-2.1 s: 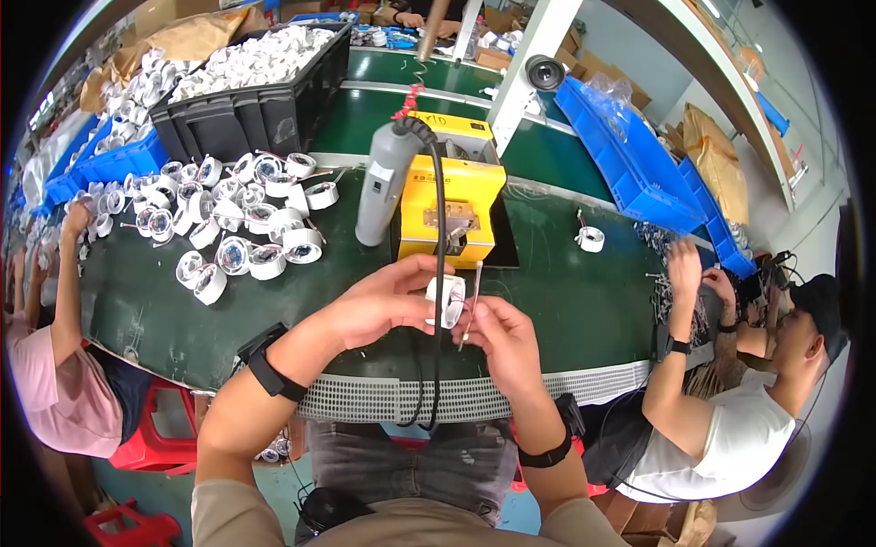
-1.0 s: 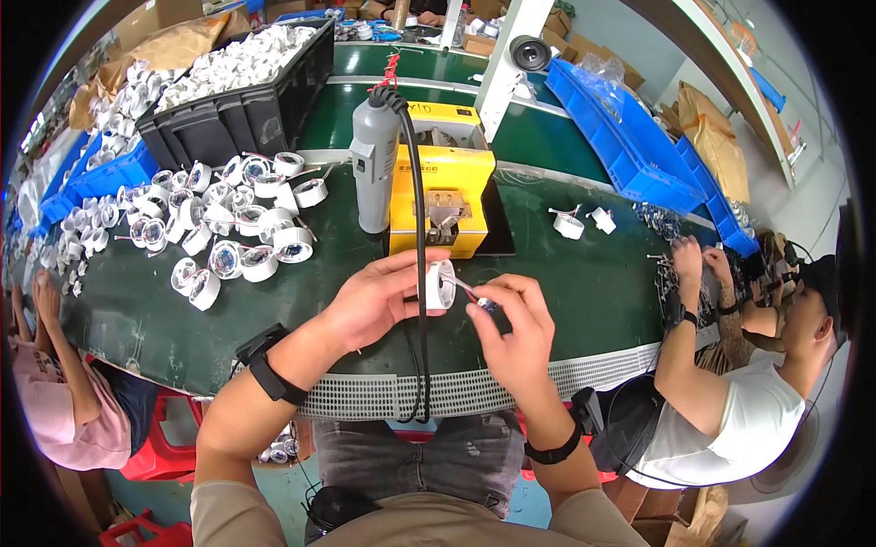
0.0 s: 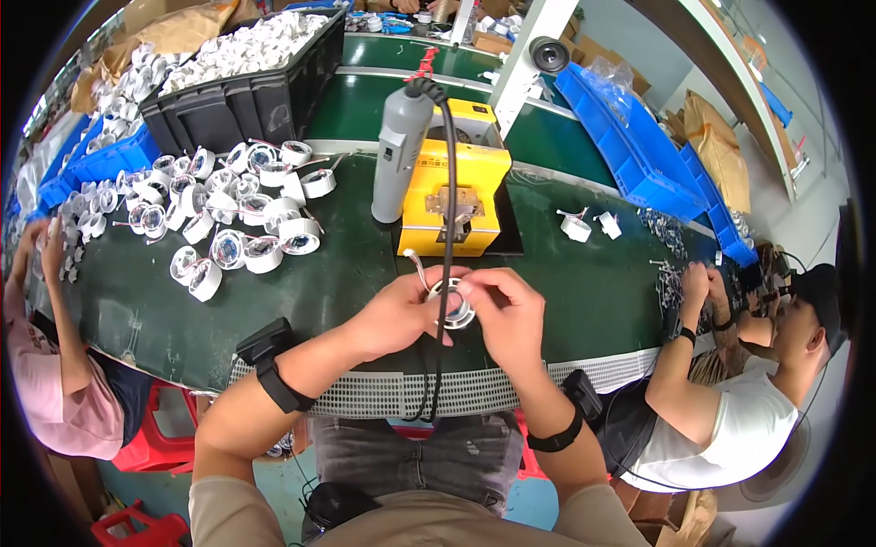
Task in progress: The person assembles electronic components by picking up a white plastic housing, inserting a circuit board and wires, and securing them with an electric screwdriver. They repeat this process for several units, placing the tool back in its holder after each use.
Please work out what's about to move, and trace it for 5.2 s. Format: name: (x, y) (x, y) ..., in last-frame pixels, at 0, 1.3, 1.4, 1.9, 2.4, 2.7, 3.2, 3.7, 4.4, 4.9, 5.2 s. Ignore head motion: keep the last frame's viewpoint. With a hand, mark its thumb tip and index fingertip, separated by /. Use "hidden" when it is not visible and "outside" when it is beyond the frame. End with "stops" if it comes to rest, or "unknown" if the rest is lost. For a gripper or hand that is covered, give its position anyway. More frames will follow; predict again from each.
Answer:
grey electric screwdriver: (398, 155) (547, 146) (547, 182) (512, 199) (500, 199) (400, 168) stops
white round housing with wired board: (450, 304) (436, 290) (435, 291) (435, 290) (352, 256) (258, 238) stops
white round housing with wired board: (576, 228) (576, 228) (576, 228) (576, 228) (571, 233) (569, 235) (454, 317) (437, 303) (437, 290) (446, 297) (455, 297)
left hand: (463, 298)/(471, 274) (438, 281)/(448, 273) (436, 278)/(446, 271) (437, 278)/(448, 272) (343, 242)/(339, 219) (253, 182)/(218, 165) (468, 321)/(483, 296) (435, 259)/(460, 284) (431, 259)/(454, 267) (444, 278)/(473, 254) (467, 301)/(469, 253)
right hand: (468, 290)/(472, 276) (504, 153)/(512, 140) (509, 192)/(518, 164) (478, 219)/(487, 193) (560, 209)/(544, 189) (567, 246)/(577, 234) (487, 297)/(488, 269) (462, 320)/(471, 315) (481, 306)/(486, 284) (453, 305)/(461, 288) (458, 298)/(470, 274)

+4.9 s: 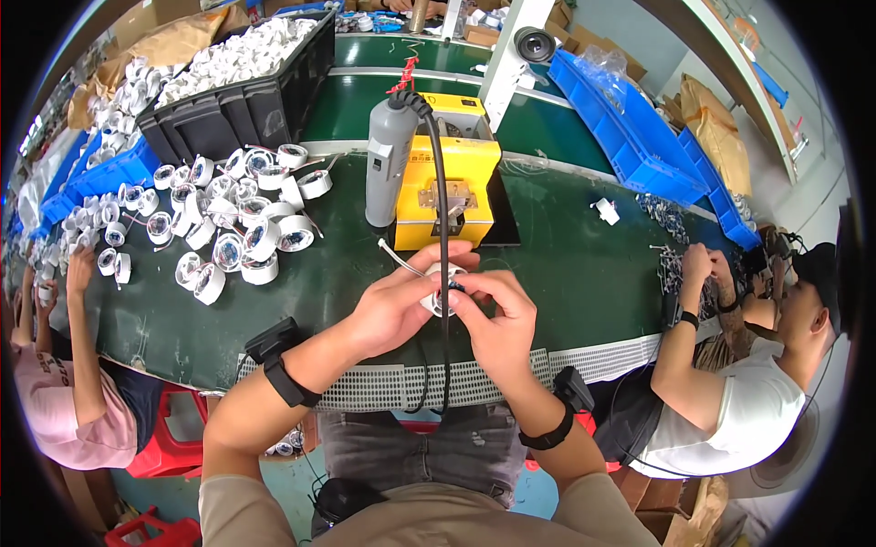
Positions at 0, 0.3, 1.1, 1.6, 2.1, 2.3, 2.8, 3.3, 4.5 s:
grey electric screwdriver: (389, 163) (389, 163) (540, 127) (530, 123) (522, 122) (524, 120) (520, 191) (506, 191) (381, 158)
white round housing with wired board: (443, 290) (453, 289) (434, 288) (436, 288) (436, 287) (437, 286) (435, 285) (434, 284) (216, 172)
white round housing with wired board: (605, 211) (605, 211) (605, 211) (605, 211) (605, 211) (605, 211) (605, 211) (605, 211) (447, 290)
left hand: (439, 271)/(468, 247) (464, 292)/(465, 245) (435, 276)/(445, 270) (438, 276)/(446, 270) (437, 276)/(445, 270) (437, 274)/(446, 269) (435, 271)/(444, 270) (438, 271)/(448, 266) (449, 274)/(468, 273)
right hand: (451, 297)/(458, 281) (456, 290)/(467, 266) (506, 136)/(519, 119) (497, 135)/(509, 120) (487, 135)/(500, 119) (487, 140)/(500, 123) (477, 208)/(486, 179) (452, 220)/(460, 195) (473, 264)/(470, 237)

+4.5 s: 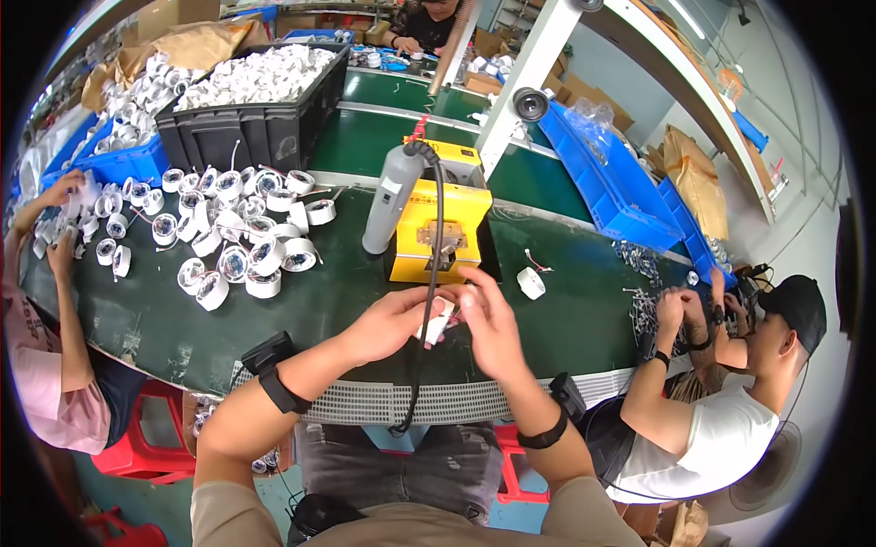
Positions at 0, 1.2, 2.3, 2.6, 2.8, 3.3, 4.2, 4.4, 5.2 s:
grey electric screwdriver: (391, 197) (391, 197) (391, 197) (391, 197) (391, 197) (391, 197) (533, 182) (531, 173) (517, 236)
white round housing with wired board: (435, 320) (413, 321) (437, 305) (437, 307) (440, 308) (427, 312) stops
left hand: (442, 302)/(457, 304) (417, 280)/(431, 315) (435, 290)/(454, 274) (432, 291)/(453, 273) (438, 299)/(449, 267) (437, 305)/(445, 295) (429, 308)/(435, 303) (429, 307)/(435, 303) (430, 300)/(434, 299)
right hand: (464, 295)/(462, 272) (429, 337)/(435, 331) (456, 311)/(457, 298) (446, 317)/(449, 303) (446, 316)/(452, 302) (446, 273)/(457, 249) (495, 181)/(501, 172) (490, 182)/(495, 176) (467, 250)/(471, 235)

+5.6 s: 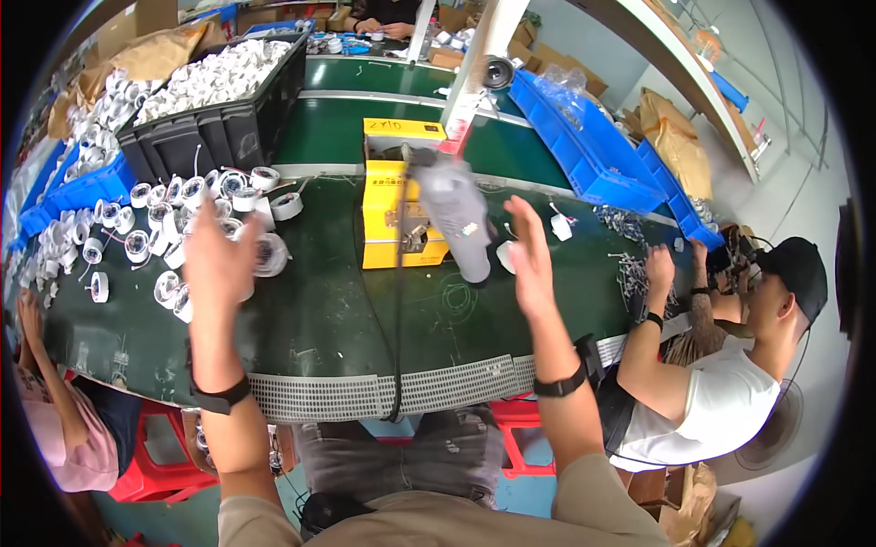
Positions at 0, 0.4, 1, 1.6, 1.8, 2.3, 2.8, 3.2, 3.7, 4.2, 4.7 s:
grey electric screwdriver: (454, 216) (454, 216) (454, 216) (454, 216) (454, 216) (454, 216) (454, 216) (454, 216) (454, 216) (454, 216) (379, 163)
white round housing with wired board: (268, 254) (275, 281) stops
white round housing with wired board: (508, 257) (470, 308) (417, 311) (416, 309) (408, 308) (411, 311) (417, 318) (413, 298) (418, 307) (423, 311) (402, 308)
left hand: (260, 225)/(235, 208) (434, 336)/(432, 307) (424, 303)/(435, 290) (413, 285)/(435, 282) (409, 289)/(430, 280) (409, 280)/(434, 285) (414, 288)/(436, 289) (406, 278)/(422, 267) (411, 292)/(435, 265) (426, 306)/(428, 265) (407, 295)/(416, 290)
right hand: (522, 251)/(519, 200) (453, 332)/(479, 280) (454, 316)/(446, 319) (437, 315)/(438, 323) (424, 322)/(426, 321) (428, 326)/(433, 326) (433, 318)/(438, 308) (448, 313)/(446, 300) (427, 313)/(432, 297) (427, 312)/(428, 289) (357, 204)/(382, 162)

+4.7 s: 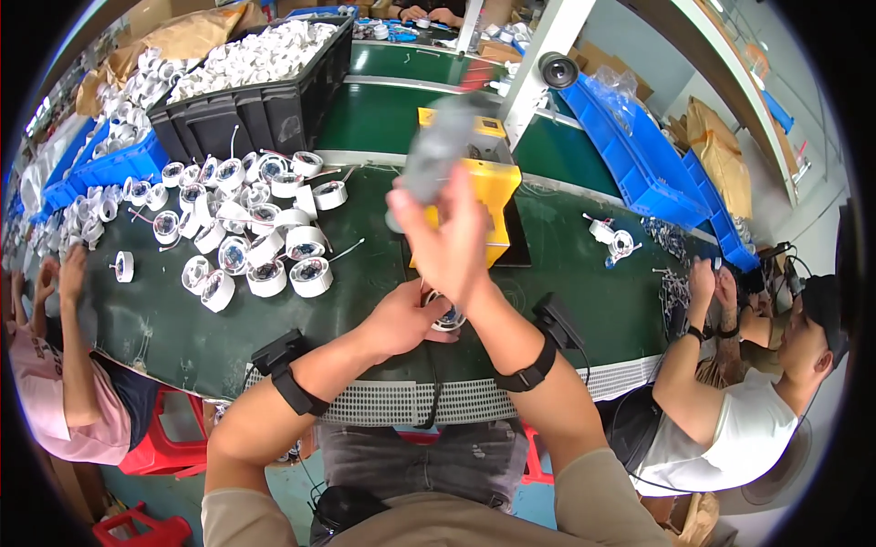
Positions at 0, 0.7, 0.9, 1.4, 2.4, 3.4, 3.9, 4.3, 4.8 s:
grey electric screwdriver: (433, 157) (569, 162) (565, 159) (555, 152) (531, 228) (412, 170) stops
white round housing with wired board: (445, 312) (451, 307) (449, 306) (450, 305) (434, 304) (254, 194) stops
white round housing with wired board: (601, 231) (601, 231) (601, 231) (601, 231) (601, 231) (478, 316) (443, 290) (442, 300) (435, 299)
left hand: (451, 299)/(461, 292) (450, 296)/(459, 290) (450, 296)/(458, 291) (450, 296)/(458, 290) (439, 291)/(448, 287) (387, 276)/(492, 278) (456, 299)/(461, 264) (455, 303)/(462, 278) (430, 255)/(452, 276)
right hand: (409, 201)/(437, 156) (545, 156)/(537, 147) unknown

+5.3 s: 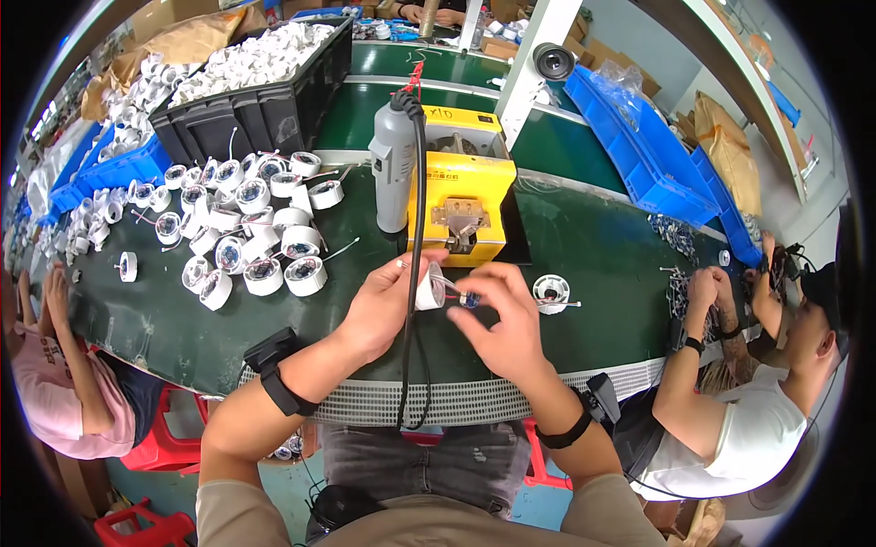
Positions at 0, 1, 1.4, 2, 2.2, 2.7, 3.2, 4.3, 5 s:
grey electric screwdriver: (393, 167) (393, 167) (532, 150) (566, 153) (571, 156) (561, 202) (539, 220) (404, 174) (404, 174)
white round housing with wired board: (430, 286) (448, 300) (436, 307) (442, 305) (442, 305) (440, 300) (440, 301) hidden hidden
white round housing with wired board: (550, 293) (550, 293) (550, 293) (550, 293) (550, 293) (550, 293) (550, 293) (468, 361) (444, 313)
left hand: (424, 262)/(449, 262) (454, 299)/(467, 276) (440, 299)/(443, 288) (444, 299)/(445, 288) (442, 300)/(444, 289) (442, 295)/(444, 284) (441, 293)/(443, 285) (482, 338)/(491, 328) (452, 284)/(463, 291)
right hand: (464, 299)/(468, 287) (464, 262)/(471, 242) (461, 167)/(480, 137) (521, 155)/(522, 141) (526, 159)/(525, 144) (519, 211)/(517, 185) (498, 233)/(497, 208) (471, 377)/(467, 312) (488, 324)/(485, 311)

